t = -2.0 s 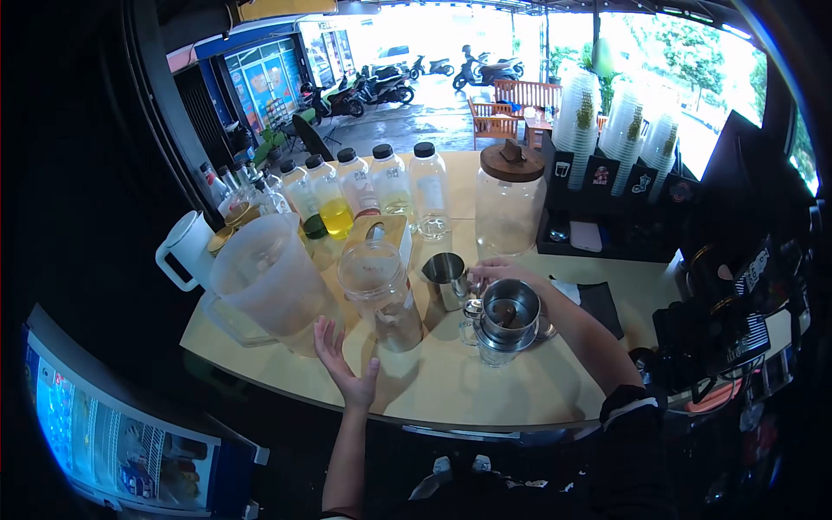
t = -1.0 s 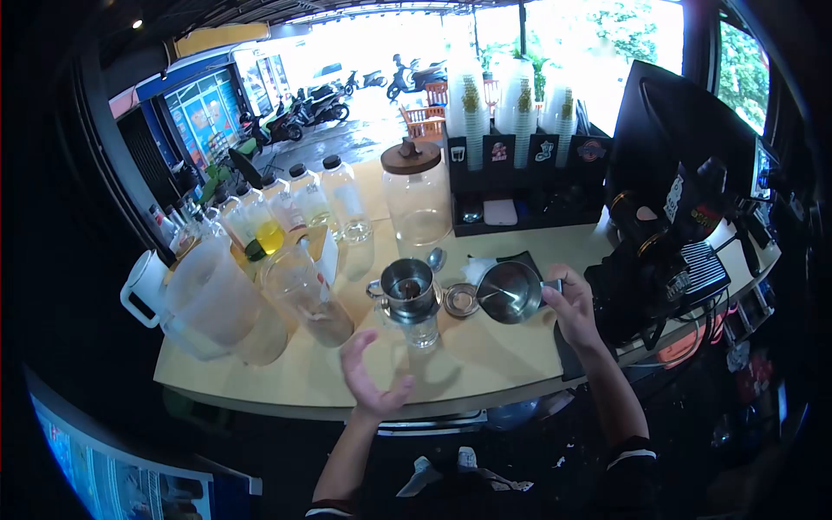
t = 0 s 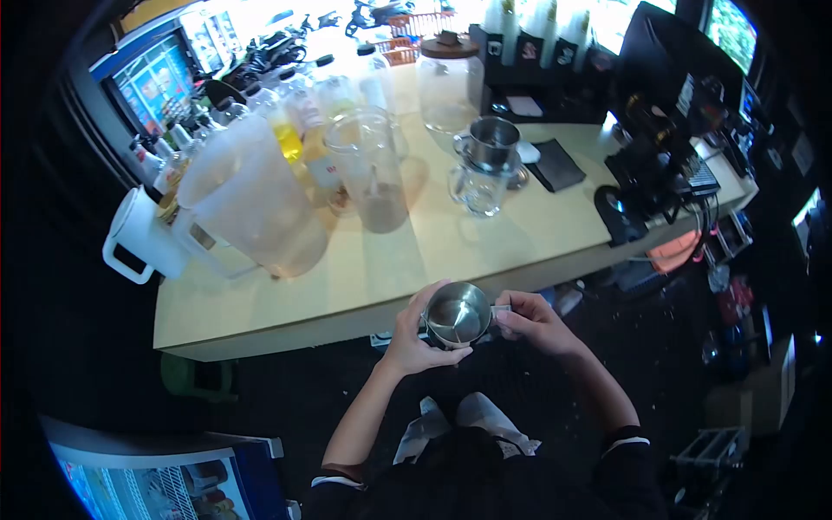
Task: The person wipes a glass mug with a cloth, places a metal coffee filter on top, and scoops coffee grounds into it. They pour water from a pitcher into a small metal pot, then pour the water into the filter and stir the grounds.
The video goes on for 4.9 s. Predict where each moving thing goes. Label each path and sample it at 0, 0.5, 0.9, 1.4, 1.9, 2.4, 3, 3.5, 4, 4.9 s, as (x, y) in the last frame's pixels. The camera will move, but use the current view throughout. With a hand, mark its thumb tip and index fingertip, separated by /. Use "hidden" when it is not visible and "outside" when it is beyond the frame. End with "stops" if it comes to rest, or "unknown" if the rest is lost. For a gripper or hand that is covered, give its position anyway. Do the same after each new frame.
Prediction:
small steel pouring pot: (458, 316) (514, 358) (491, 313) (488, 312) (493, 360) (398, 307) (337, 266) (347, 259) (348, 246) (384, 249)
large translucent plastic pitcher: (254, 201) (254, 201) (254, 201) (254, 201) (254, 201) (254, 201) (255, 204) (213, 242) (230, 232) (273, 224)
left hand: (465, 348)/(446, 280) (469, 368)/(458, 342) (454, 362)/(447, 344) (445, 365)/(437, 347) (486, 384)/(464, 345) (285, 320)/(255, 285) (194, 197)/(187, 191) (145, 226)/(144, 207) (178, 202)/(173, 169) (254, 198)/(244, 150)
right hand: (498, 311)/(501, 322) (528, 359)/(529, 368) (485, 324)/(484, 323) (479, 321)/(479, 322) (516, 367)/(521, 376) (438, 304)/(447, 320) (367, 253)/(379, 267) (376, 244)/(378, 256) (379, 219)/(385, 231) (409, 227)/(412, 238)

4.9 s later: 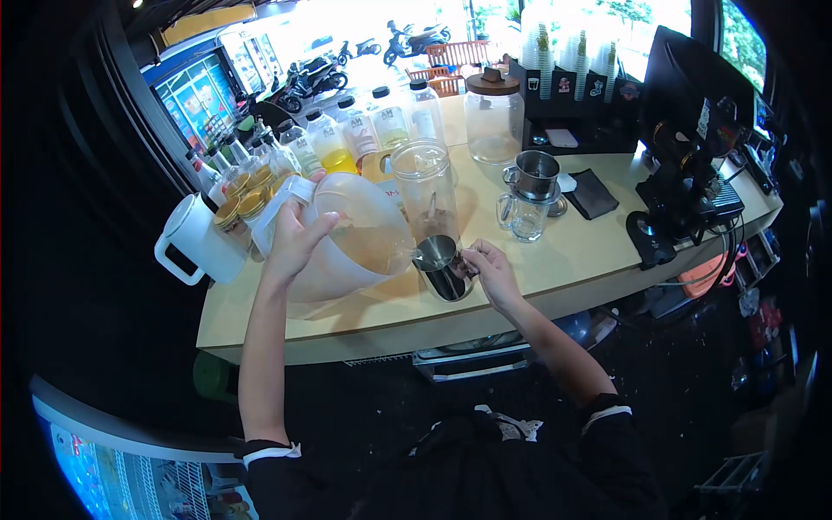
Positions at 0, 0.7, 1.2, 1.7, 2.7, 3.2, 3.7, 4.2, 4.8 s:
small steel pouring pot: (442, 266) (441, 268) (441, 268) (441, 268) (443, 268) (435, 267) (401, 261) (357, 261) (351, 263)
large translucent plastic pitcher: (341, 238) (338, 238) (339, 238) (342, 238) (342, 239) (333, 238) (307, 241) (263, 257) (290, 238)
left hand: (335, 211)/(323, 169) (331, 210)/(320, 170) (334, 211)/(320, 169) (338, 212)/(325, 173) (337, 215)/(323, 174) (318, 212)/(304, 171) (269, 219)/(261, 180) (202, 239)/(205, 215) (223, 224)/(229, 205)
right hand: (465, 247)/(467, 257) (464, 251)/(466, 260) (464, 254)/(466, 261) (464, 255)/(470, 263) (466, 255)/(469, 264) (458, 253)/(464, 263) (428, 244)/(434, 255) (379, 238)/(386, 244) (372, 244)/(378, 247)

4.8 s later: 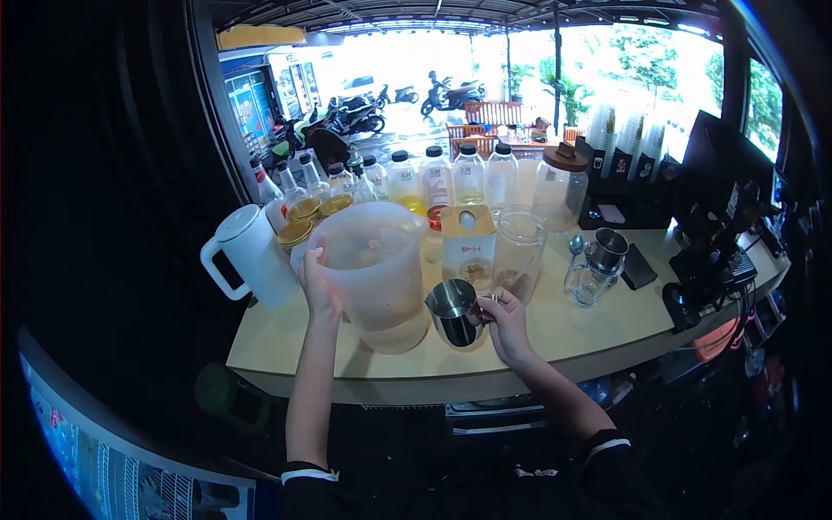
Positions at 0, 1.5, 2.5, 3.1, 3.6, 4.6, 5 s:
small steel pouring pot: (455, 312) (660, 258) (638, 217) (640, 216) (642, 216) (642, 213) (641, 208)
large translucent plastic pitcher: (374, 276) (392, 270) stops
left hand: (315, 246)/(317, 227) (612, 259)/(595, 225) (603, 276)/(584, 245) stops
right hand: (479, 296)/(485, 300) (676, 248)/(680, 250) (643, 198)/(650, 198) (643, 198)/(651, 197) (644, 200)/(650, 197) (644, 197)/(653, 194) (642, 191)/(650, 189)

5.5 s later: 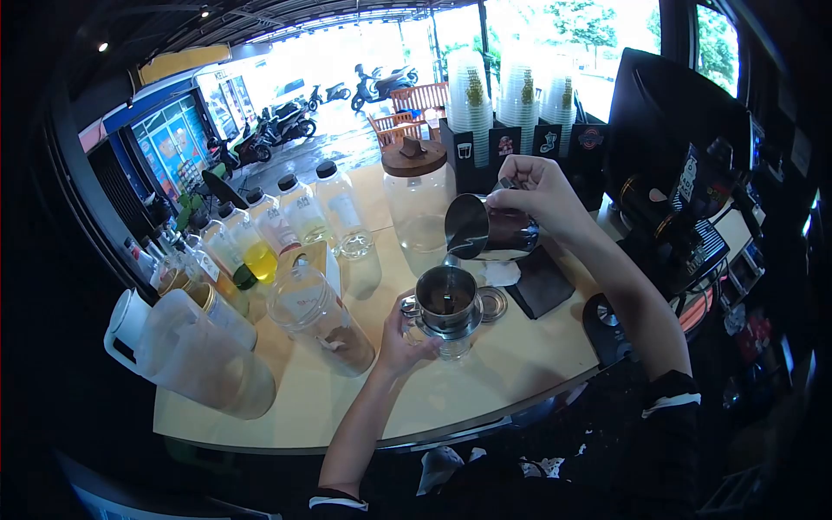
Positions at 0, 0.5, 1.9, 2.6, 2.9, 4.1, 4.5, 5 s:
small steel pouring pot: (487, 227) (493, 233) (490, 234) (551, 312) (555, 313) (533, 286) stops
left hand: (445, 338)/(425, 286) (445, 338)/(424, 286) (445, 339)/(423, 284) (442, 338)/(421, 285) (440, 337)/(419, 289) (392, 321)/(400, 316) (371, 333)/(379, 330) (364, 343)/(374, 350)
right hand: (489, 195)/(504, 190) (493, 200)/(509, 193) (499, 201)/(513, 199) (578, 295)/(586, 302) (580, 299)/(588, 304) (555, 273)/(559, 281) (473, 314)/(468, 304) (432, 316)/(431, 306)

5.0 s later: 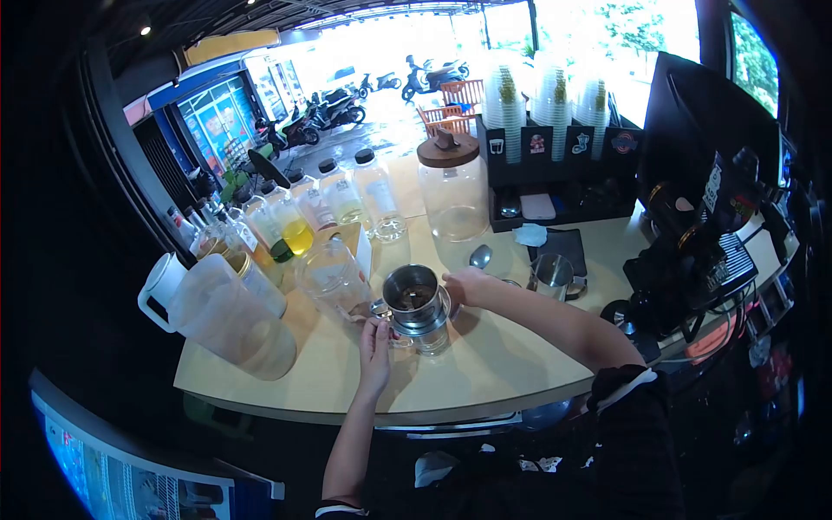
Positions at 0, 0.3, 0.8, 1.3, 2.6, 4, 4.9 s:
metal spoon: (476, 263) (476, 249) (476, 207) (462, 244) (432, 238) (442, 234) (443, 241)
left hand: (381, 318)/(390, 326) (386, 316)/(393, 322) (414, 296)/(422, 295) (446, 302)/(411, 256) (457, 306)/(432, 258) (452, 302)/(438, 244) (454, 298)/(441, 246)
right hand: (453, 303)/(453, 293) (453, 280)/(443, 278) (487, 193)/(486, 189) (506, 259)/(499, 250) (479, 291)/(470, 274) (489, 299)/(478, 286) (486, 291)/(474, 273)

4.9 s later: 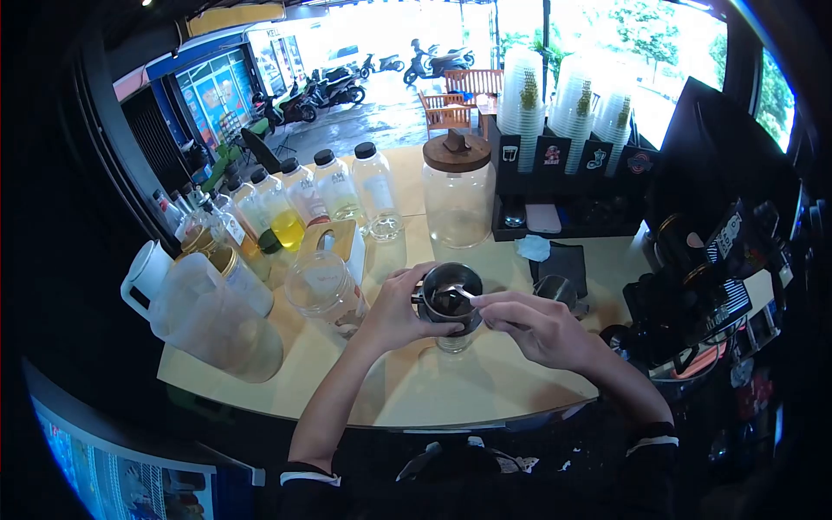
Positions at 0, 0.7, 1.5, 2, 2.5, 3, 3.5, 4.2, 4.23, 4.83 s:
small steel pouring pot: (555, 292) (553, 300) (551, 307) (518, 256) (494, 247) (493, 247) (492, 245) (488, 248) (488, 248) (495, 244)
metal spoon: (464, 294) (470, 286) (426, 251) (394, 251) (403, 250) (407, 251) (400, 258) (392, 260) (391, 261) (400, 269)
left hand: (457, 325)/(447, 266) (457, 288)/(460, 272) (432, 259)/(431, 248) (393, 247)/(387, 231) (401, 247)/(394, 228) (405, 248)/(397, 229) (397, 257)/(392, 244) (388, 260)/(380, 250) (388, 260)/(381, 251) (396, 268)/(392, 258)
right hand: (495, 328)/(486, 311) (482, 292)/(478, 271) (571, 303)/(571, 310) (544, 229)/(549, 235) (499, 212)/(516, 214) (495, 216)/(515, 214) (494, 215)/(516, 213) (491, 218)/(513, 215) (490, 218)/(512, 215) (500, 216)/(516, 213)

